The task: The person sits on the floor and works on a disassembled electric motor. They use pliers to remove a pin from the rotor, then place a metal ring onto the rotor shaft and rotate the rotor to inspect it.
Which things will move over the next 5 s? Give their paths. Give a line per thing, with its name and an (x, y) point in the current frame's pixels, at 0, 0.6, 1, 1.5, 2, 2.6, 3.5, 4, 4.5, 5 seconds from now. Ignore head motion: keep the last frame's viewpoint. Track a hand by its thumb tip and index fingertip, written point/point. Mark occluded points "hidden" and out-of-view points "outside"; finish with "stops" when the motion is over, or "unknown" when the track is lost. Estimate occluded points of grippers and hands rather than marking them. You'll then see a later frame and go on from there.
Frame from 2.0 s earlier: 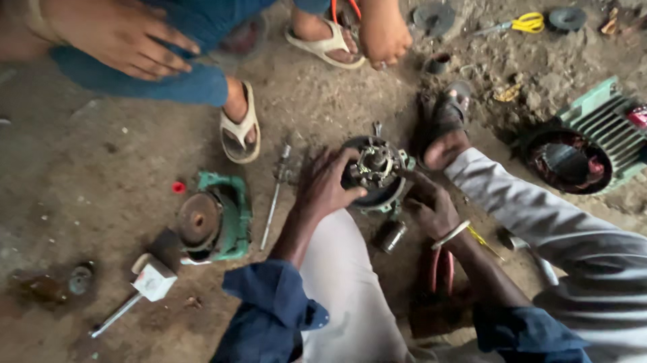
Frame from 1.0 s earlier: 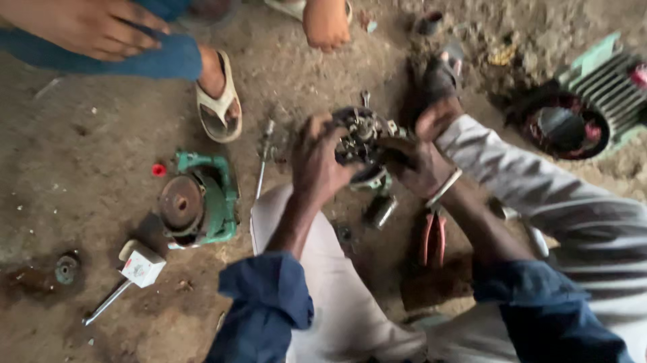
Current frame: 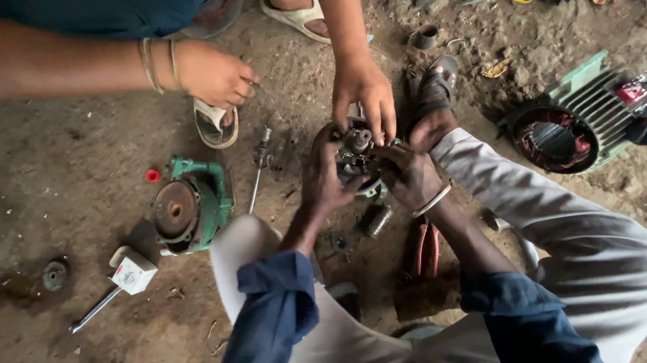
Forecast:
motor rotor with shaft: (357, 148) (359, 136) (369, 141) (365, 139) (367, 141) (378, 145) (376, 146) (374, 148) (372, 146) (368, 143)
left hand: (367, 174)/(337, 137) (361, 168)/(344, 137) (352, 172)/(346, 139) (380, 169)/(354, 123) (382, 200)/(347, 157) (373, 163)/(387, 129) (368, 162)/(388, 128) (363, 165)/(389, 122) (369, 163)/(382, 126) (354, 161)/(379, 124)
right hand: (384, 170)/(375, 153) (391, 143)/(377, 128) (408, 150)/(392, 129) (404, 124)/(398, 116) (421, 138)/(418, 135) (409, 164)/(415, 168) (402, 144)/(407, 135) (391, 149)/(396, 144) (386, 145)/(391, 143) (380, 143)/(383, 137)

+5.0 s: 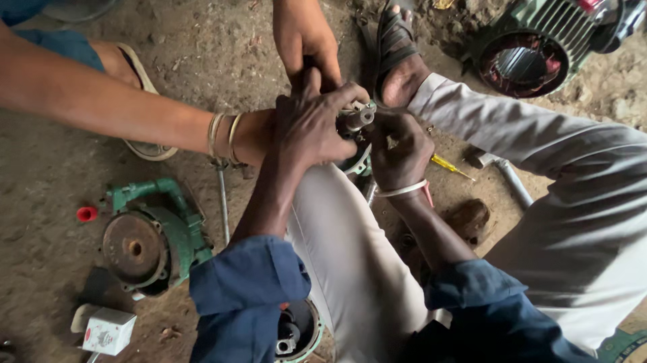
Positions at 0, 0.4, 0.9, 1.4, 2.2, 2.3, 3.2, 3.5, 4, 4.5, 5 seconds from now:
red-handled pliers: (429, 197) (429, 197) (429, 197) (424, 185) (433, 204) (428, 204) (437, 178) (440, 193) (427, 205) (408, 194) (409, 199)
left hand: (344, 148)/(364, 98) (366, 143)/(364, 101) (359, 147)/(372, 100) (357, 140)/(371, 107) (358, 143)/(374, 108) (357, 142)/(374, 108) (359, 136)/(376, 105) (356, 138)/(374, 100) (360, 137)/(377, 105) (363, 133)/(372, 102) (362, 138)/(379, 100)
right hand: (373, 123)/(376, 116) (384, 112)/(381, 107) (370, 133)/(373, 120) (419, 193)/(428, 184) (439, 242)/(425, 226) (436, 242)/(416, 219) (446, 218)/(425, 202) (444, 230)/(422, 211) (435, 248)/(416, 217) (429, 218)/(404, 218) (428, 232)/(401, 218)

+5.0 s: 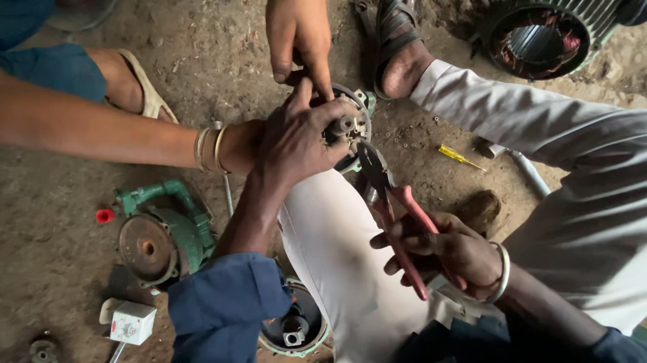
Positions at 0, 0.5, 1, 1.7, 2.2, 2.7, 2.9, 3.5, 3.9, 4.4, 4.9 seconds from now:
red-handled pliers: (396, 207) (401, 200) (399, 194) (399, 198) (381, 204) (418, 196) (401, 197) (403, 196) (400, 197) (404, 191) (400, 197)
motor rotor with shaft: (346, 127) (350, 123) (353, 124) (360, 124) (360, 125) (358, 125) (357, 125) (357, 123) (357, 124) (355, 124) (352, 126)
right hand: (415, 242)/(389, 226) (415, 237)/(389, 228) (416, 228)/(398, 217) (417, 231)/(396, 219) (398, 236)/(379, 225) (434, 230)/(415, 211) (419, 236)/(394, 215) (421, 234)/(403, 213) (412, 233)/(396, 219) (419, 237)/(405, 226) (416, 242)/(398, 210)

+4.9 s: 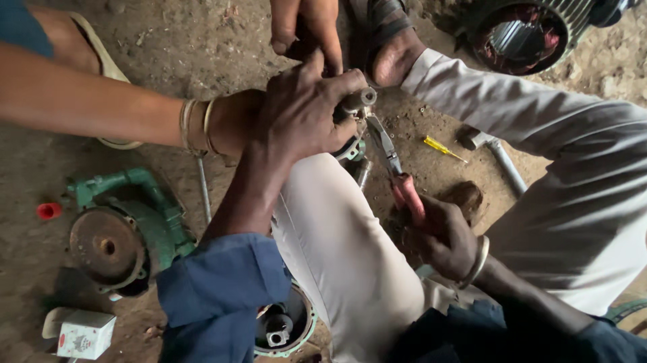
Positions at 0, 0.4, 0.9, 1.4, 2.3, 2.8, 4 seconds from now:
red-handled pliers: (400, 182) (392, 186) (388, 193) (389, 191) (385, 189) (399, 193) (398, 138)
motor rotor with shaft: (356, 104) (356, 103) (354, 101) (352, 101) (353, 106) (354, 106) (325, 107)
left hand: (353, 122)/(357, 81) (350, 123)/(355, 84) (348, 119)/(359, 72) (347, 122)/(359, 73) (367, 104)/(365, 84) (375, 116)/(376, 87) (413, 307)/(408, 303)
right hand: (418, 227)/(398, 196) (404, 237)/(389, 219) (411, 245)/(398, 226) (406, 244)/(384, 229) (407, 241)/(392, 227) (422, 241)/(407, 236) (405, 148)/(403, 132)

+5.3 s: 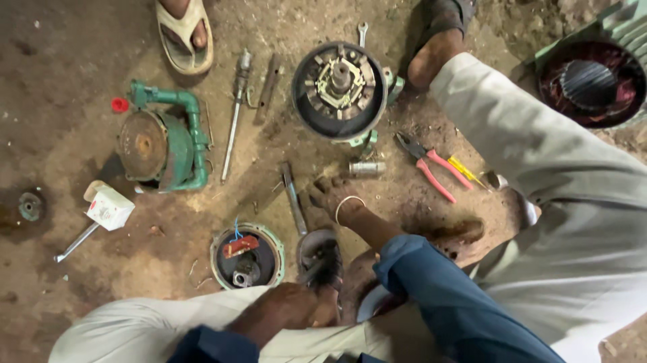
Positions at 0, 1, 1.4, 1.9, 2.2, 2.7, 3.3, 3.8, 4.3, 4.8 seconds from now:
motor rotor with shaft: (341, 83) (341, 83) (341, 83) (341, 83) (337, 94) (338, 93) (339, 87) (338, 88) (359, 86) (374, 89)
black flanged ring: hidden (452, 111) (420, 109) (387, 97) (386, 92) (382, 85) (379, 77) (410, 55) (423, 77) (366, 71)
left hand: (312, 322)/(304, 316) (315, 151)/(309, 137) (329, 156)/(328, 118) (326, 160)/(320, 115) (321, 133)/(309, 132) (315, 154)/(316, 118) (313, 152)/(318, 107) (317, 115)/(317, 74) (327, 107)/(355, 60) (336, 101)/(363, 62)
right hand: (325, 204)/(311, 188) (472, 137)/(453, 83) (400, 140)/(374, 69) (375, 123)/(342, 68) (389, 119)/(343, 72) (374, 110)/(343, 69) (372, 108)/(338, 60) (393, 86)/(371, 38) (428, 84)/(425, 52) (358, 112)/(367, 38)

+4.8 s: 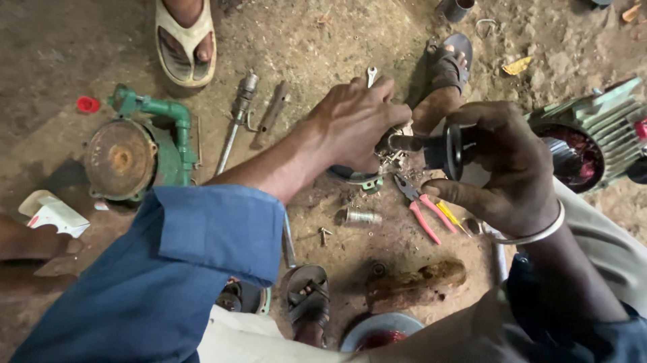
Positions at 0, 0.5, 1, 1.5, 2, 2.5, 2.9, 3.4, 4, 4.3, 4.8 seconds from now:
motor rotor with shaft: (393, 142) (397, 142) (394, 124) (401, 122) (421, 115) (434, 112) (442, 106) (446, 112) (463, 109) (472, 99) (454, 108)
black flanged ring: (449, 151) (520, 124) (441, 131) (426, 118) (440, 102) (444, 100) (474, 92) (489, 100) (466, 106) (468, 99) (467, 109)
left hand: (363, 152)/(394, 119) (374, 155)/(396, 124) (378, 133)/(385, 108) (413, 151)/(408, 85) (443, 137)/(438, 79) (462, 127)/(459, 74) (445, 114)/(452, 78) (458, 124)/(453, 77) (463, 108)/(462, 78) (462, 88)/(463, 75) (445, 136)/(455, 88)
right hand: (434, 190)/(453, 120) (496, 164)/(535, 90) (410, 166)/(458, 102) (418, 155)/(438, 64) (449, 135)/(465, 51) (450, 134)/(461, 58) (477, 121)/(497, 55) (503, 141)/(511, 67) (488, 140)/(489, 64) (481, 123)/(481, 57) (463, 133)/(481, 79)

